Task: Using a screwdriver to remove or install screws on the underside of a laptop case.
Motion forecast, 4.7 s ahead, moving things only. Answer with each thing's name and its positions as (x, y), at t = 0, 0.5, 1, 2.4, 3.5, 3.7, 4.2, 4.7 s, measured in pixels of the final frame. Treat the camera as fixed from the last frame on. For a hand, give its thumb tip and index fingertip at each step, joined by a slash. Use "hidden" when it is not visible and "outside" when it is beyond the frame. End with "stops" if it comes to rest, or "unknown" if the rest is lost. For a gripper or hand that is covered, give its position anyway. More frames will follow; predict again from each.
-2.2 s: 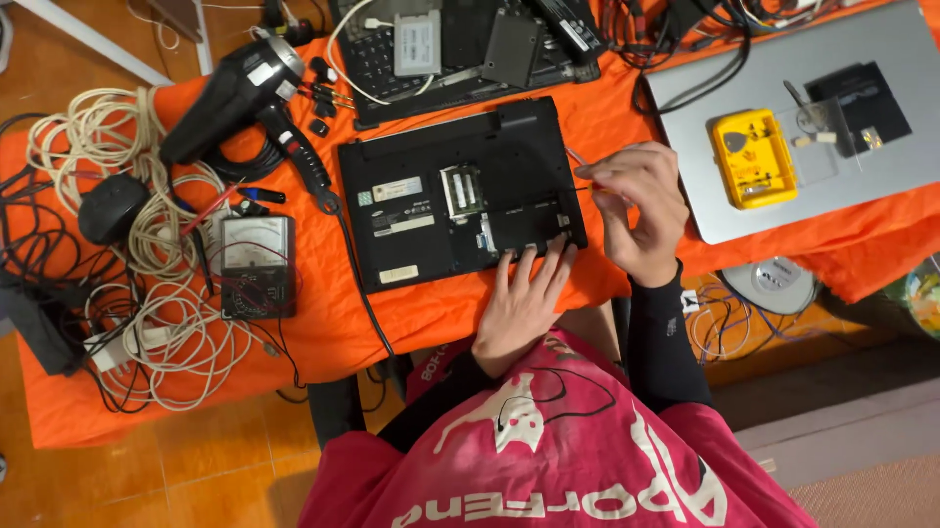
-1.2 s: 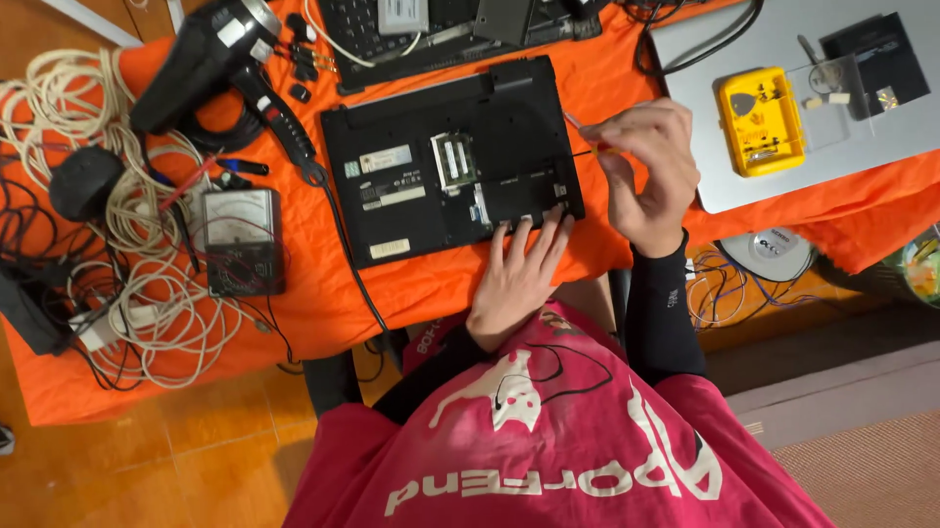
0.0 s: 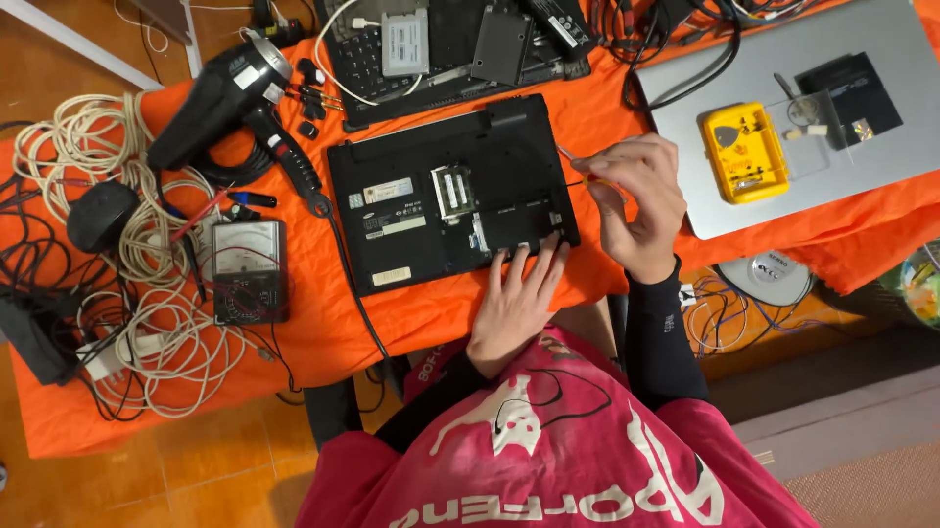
yellow and red handled screwdriver: (587, 180) (598, 159) (608, 146) (613, 153) hidden hidden (756, 225) (767, 231)
left hand: (556, 297)/(561, 245) (513, 300)/(498, 240) (418, 259)/(374, 217) (434, 263)/(390, 210) (426, 262)/(389, 211) (426, 269)/(387, 214) stops
right hand: (590, 178)/(596, 165) (589, 157)/(623, 137) (621, 141)/(626, 112) (621, 152)/(645, 115) (885, 273)/(857, 273) (890, 286)/(859, 295) (860, 290)/(887, 293) (870, 289)/(858, 294)

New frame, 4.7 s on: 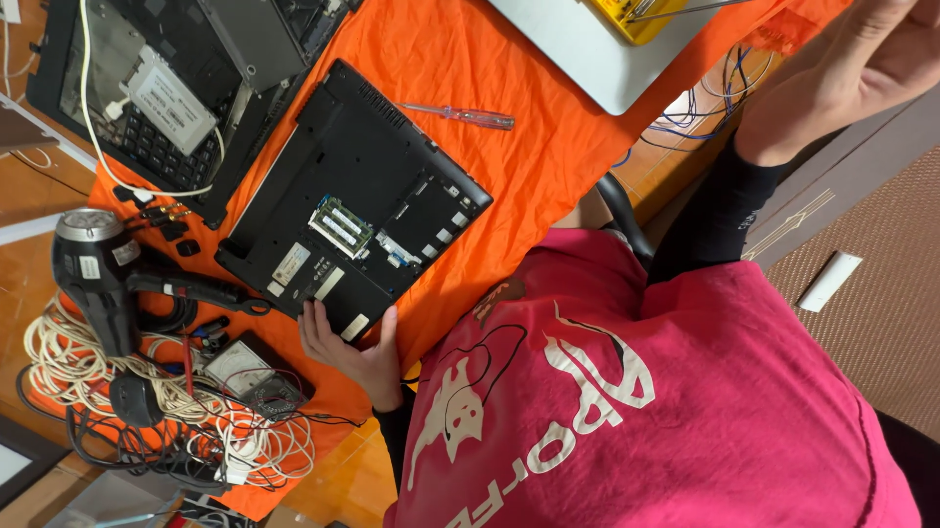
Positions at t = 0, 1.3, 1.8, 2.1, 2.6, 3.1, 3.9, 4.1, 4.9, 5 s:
yellow and red handled screwdriver: (705, 7) (485, 122) (416, 174) (430, 173) (434, 179) (454, 150) (439, 205) (432, 206) (395, 267) (397, 267)
left hand: (390, 307)/(317, 305) (219, 231)/(196, 235) (220, 262)/(188, 253) (258, 313)/(210, 304) (355, 342)/(259, 326) (357, 331)/(254, 319) (367, 314)/(267, 303) (366, 313)/(266, 302) (365, 327)/(267, 317) (364, 329)/(267, 318)
right hand: outside/(882, 10) (506, 114)/(529, 49) (426, 159)/(428, 99) (442, 153)/(446, 97) (446, 160)/(448, 103) (470, 138)/(478, 81) (460, 198)/(448, 151) (446, 200)/(431, 155) (397, 271)/(403, 257) (398, 265)/(402, 258)

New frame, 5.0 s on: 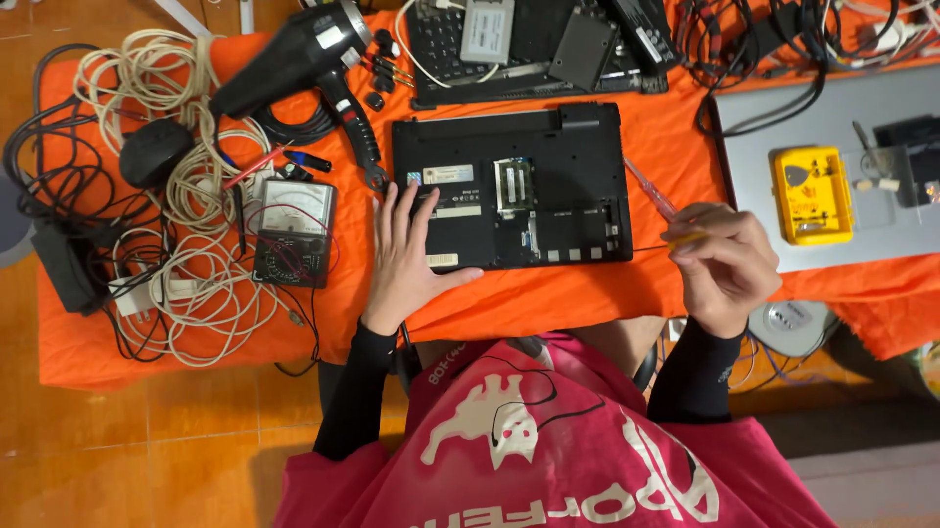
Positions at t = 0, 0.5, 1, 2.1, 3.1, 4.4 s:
right hand: (672, 245)/(687, 243) (671, 247)/(681, 231) (691, 247)/(702, 226) (669, 240)/(683, 230) (668, 248)/(675, 234) (676, 240)/(683, 225)

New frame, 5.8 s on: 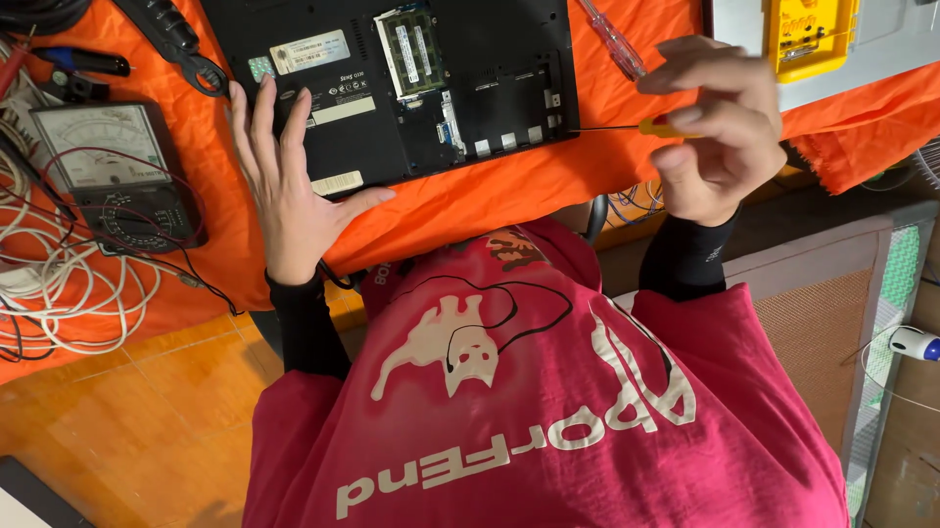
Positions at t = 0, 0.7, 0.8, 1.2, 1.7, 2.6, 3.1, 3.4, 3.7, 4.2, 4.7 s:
yellow and red handled screwdriver: (640, 128) (643, 120) (649, 122) (664, 140) (638, 161) (652, 142) (648, 147) (638, 151) (654, 151) (643, 165) (631, 170)
left hand: (390, 188)/(303, 95) (392, 185)/(304, 87) (396, 186)/(306, 87) (452, 217)/(394, 130) (518, 243)/(539, 174) (515, 235)/(545, 169) (512, 228)/(544, 171) (513, 228)/(544, 171) (519, 230)/(548, 170) (514, 250)/(544, 184) (512, 252)/(541, 188)
right hand: (665, 146)/(685, 108) (659, 136)/(683, 107) (660, 145)/(684, 110) (673, 158)/(704, 120) (640, 168)/(679, 133) (657, 140)/(689, 105) (658, 162)/(687, 128) (633, 174)/(671, 147) (640, 177)/(663, 153) (639, 174)/(676, 152) (624, 186)/(667, 151)

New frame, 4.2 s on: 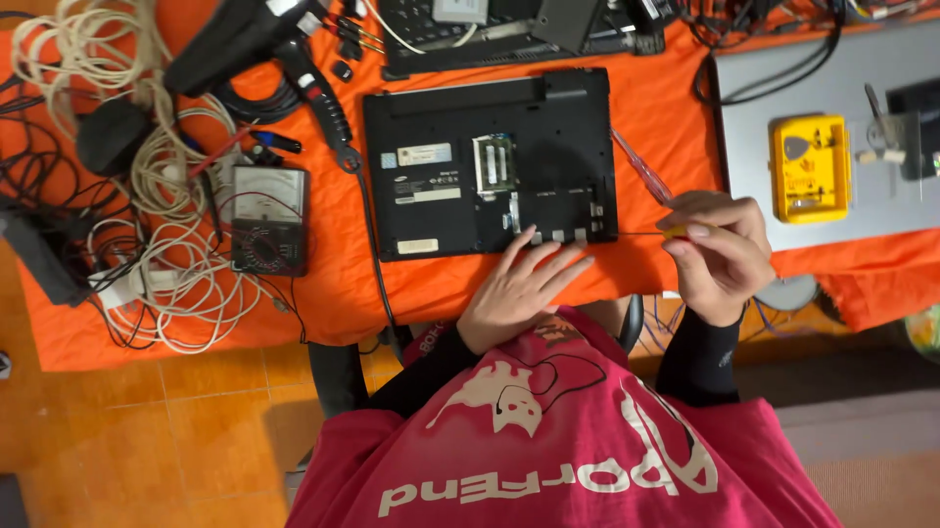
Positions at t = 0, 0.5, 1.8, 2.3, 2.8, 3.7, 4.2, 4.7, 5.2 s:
yellow and red handled screwdriver: (664, 233) (655, 235) (661, 223) (673, 227) (666, 243) (649, 281) (658, 260) (665, 241) (658, 232)
left hand: (557, 313)/(587, 255) (555, 313)/(584, 257) (559, 304)/(588, 250) (563, 302)/(591, 249) (556, 316)/(585, 260) (607, 402)/(650, 395) (593, 412)/(629, 377) (580, 312)/(577, 251) (570, 303)/(575, 250)
right hand: (662, 241)/(689, 224) (650, 248)/(680, 222) (662, 243)/(691, 212) (669, 243)/(694, 223) (661, 258)/(690, 240) (650, 287)/(671, 265) (650, 277)/(683, 252) (652, 258)/(683, 237) (664, 257)/(694, 231)

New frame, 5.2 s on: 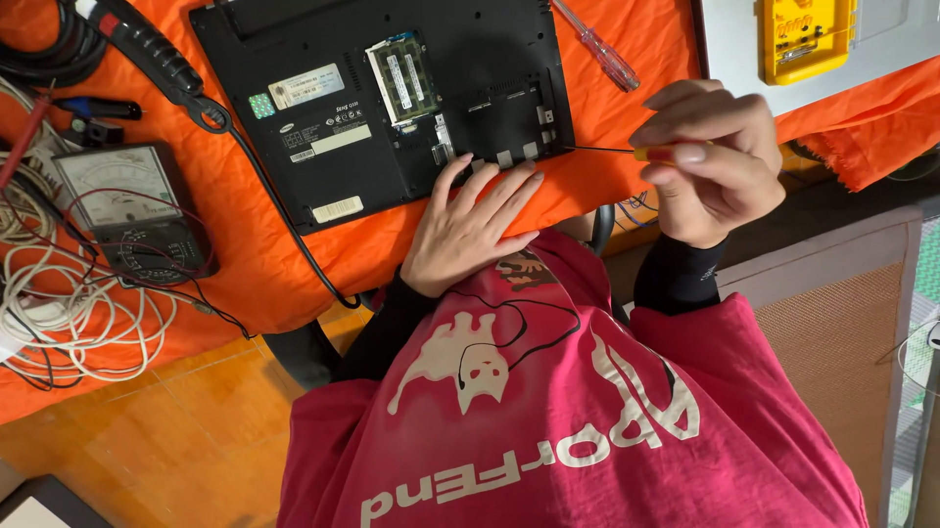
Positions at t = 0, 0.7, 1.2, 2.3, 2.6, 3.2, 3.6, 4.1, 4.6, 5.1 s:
yellow and red handled screwdriver: (633, 151) (646, 152) (639, 185) (619, 157) (621, 158) (610, 182) (624, 213) (648, 213) (645, 190) (634, 169)
left hand: (535, 231)/(533, 170) (538, 232)/(536, 174) (542, 262)/(542, 198) (313, 67)/(274, 8) (304, 67)/(270, 10) (316, 69)/(289, 21) (332, 84)/(313, 42) (341, 95)/(327, 59) outside outside
right hand: (642, 184)/(680, 144) (650, 185)/(693, 140) (655, 194)/(686, 166) (626, 153)/(645, 136) (624, 150)/(650, 136) (616, 168)/(629, 160) (618, 207)/(628, 188) (649, 211)/(664, 190) (656, 180)/(670, 160) (651, 166)/(668, 139)

